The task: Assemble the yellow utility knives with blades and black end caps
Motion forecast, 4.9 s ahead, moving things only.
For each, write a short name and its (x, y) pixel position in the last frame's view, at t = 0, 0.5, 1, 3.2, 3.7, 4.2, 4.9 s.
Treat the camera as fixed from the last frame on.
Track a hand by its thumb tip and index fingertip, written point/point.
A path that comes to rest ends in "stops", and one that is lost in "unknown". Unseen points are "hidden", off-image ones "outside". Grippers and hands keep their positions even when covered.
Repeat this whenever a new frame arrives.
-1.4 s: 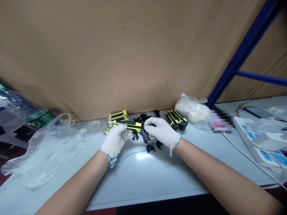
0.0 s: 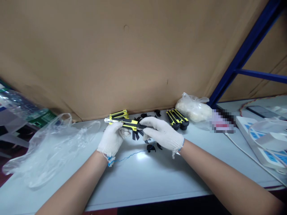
yellow and black utility knife: (122, 123) (124, 124) (128, 126) hidden (134, 130) (133, 130) (130, 127)
black end cap: hidden hidden hidden (157, 131) (152, 133) (150, 132) (150, 128)
left hand: (124, 123)/(124, 122) (126, 124)/(127, 123) (129, 127)/(129, 125) unknown
right hand: (145, 131)/(140, 125) (143, 135)/(140, 127) (142, 136)/(144, 137) (158, 138)/(164, 135) (152, 141)/(157, 135) (150, 138)/(153, 139) (153, 129)/(151, 124)

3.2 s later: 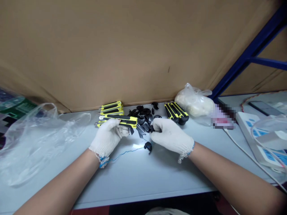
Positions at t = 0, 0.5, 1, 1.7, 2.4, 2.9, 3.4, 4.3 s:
black end cap: (153, 127) (148, 129) (146, 128) (146, 124) (146, 126) (146, 126) (147, 125) (147, 122)
right hand: (154, 135)/(161, 132) (148, 138)/(154, 132) (145, 136)/(148, 136) (150, 126)/(148, 120) (147, 130)/(145, 120) (147, 130)/(144, 122) (148, 128)/(146, 120) (147, 124)/(148, 120)

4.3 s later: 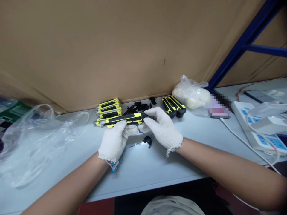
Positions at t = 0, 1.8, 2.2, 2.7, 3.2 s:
yellow and black utility knife: (125, 121) (153, 128) (152, 128) (154, 129) (158, 129)
black end cap: (145, 116) (157, 147) (156, 145) (158, 146) (164, 146)
left hand: (129, 120)/(127, 119) (147, 106)/(155, 113) (147, 106)/(155, 114) (150, 111)/(158, 117) (160, 113)/(159, 122)
right hand: (145, 118)/(145, 114) (146, 113)/(143, 114) (145, 114)/(144, 114) (149, 110)/(142, 115) (152, 106)/(148, 126)

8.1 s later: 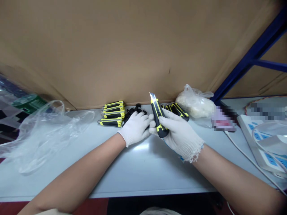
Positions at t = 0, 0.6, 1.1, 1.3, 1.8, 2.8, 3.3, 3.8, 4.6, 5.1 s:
yellow and black utility knife: (158, 116) (159, 121) (162, 123) (161, 129) (161, 133) (164, 126) (164, 127) (160, 126) (161, 130) (158, 127)
black end cap: (164, 133) (165, 138) (165, 140) (165, 147) (163, 152) (166, 144) (165, 144) (160, 144) (164, 147) (164, 144)
left hand: (152, 130)/(150, 126) (144, 121)/(149, 117) (136, 115)/(138, 123) (141, 121)/(144, 125) (150, 134)/(151, 134) (129, 106)/(133, 110) unknown
right hand: (157, 119)/(156, 112) (157, 114)/(158, 118) (158, 115)/(160, 115) (158, 113)/(157, 120) (163, 110)/(153, 125) (160, 114)/(160, 114) (163, 125)/(159, 115) (160, 126)/(157, 114) (161, 134)/(158, 124) (158, 131)/(153, 121)

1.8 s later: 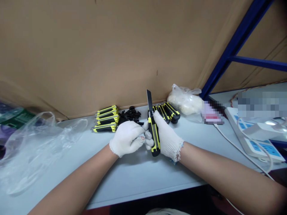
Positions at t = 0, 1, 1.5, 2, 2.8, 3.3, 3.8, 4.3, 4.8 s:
yellow and black utility knife: (153, 134) (155, 127) (155, 128) (152, 127) (152, 131) (149, 128) (145, 139) (137, 133) (138, 136)
black end cap: (156, 152) (158, 144) (158, 144) (153, 145) (156, 147) (156, 144) (155, 157) (150, 151) (150, 152)
left hand: (143, 136)/(144, 136) (120, 111)/(125, 114) unknown
right hand: (152, 111)/(145, 127) (150, 116)/(150, 115) (154, 125)/(150, 116) (151, 127)/(148, 116) (153, 135)/(149, 125) (150, 132)/(144, 123) (148, 147)/(139, 133) (137, 138)/(137, 141) (137, 134)/(138, 137)

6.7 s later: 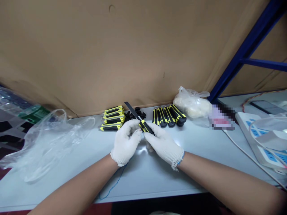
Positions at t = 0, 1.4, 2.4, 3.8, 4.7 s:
yellow and black utility knife: (149, 133) (153, 124) (153, 115) (149, 118) (149, 118)
black end cap: hidden (158, 138) (153, 123) (151, 127) (151, 127)
left hand: (138, 131)/(139, 123) (155, 140)/(155, 134) (150, 127)/(151, 122) (151, 132)/(149, 128) (151, 130)/(149, 128)
right hand: (146, 135)/(141, 127) (152, 118)/(150, 120) (156, 129)/(156, 130) (180, 115)/(179, 111) (178, 114)/(179, 114)

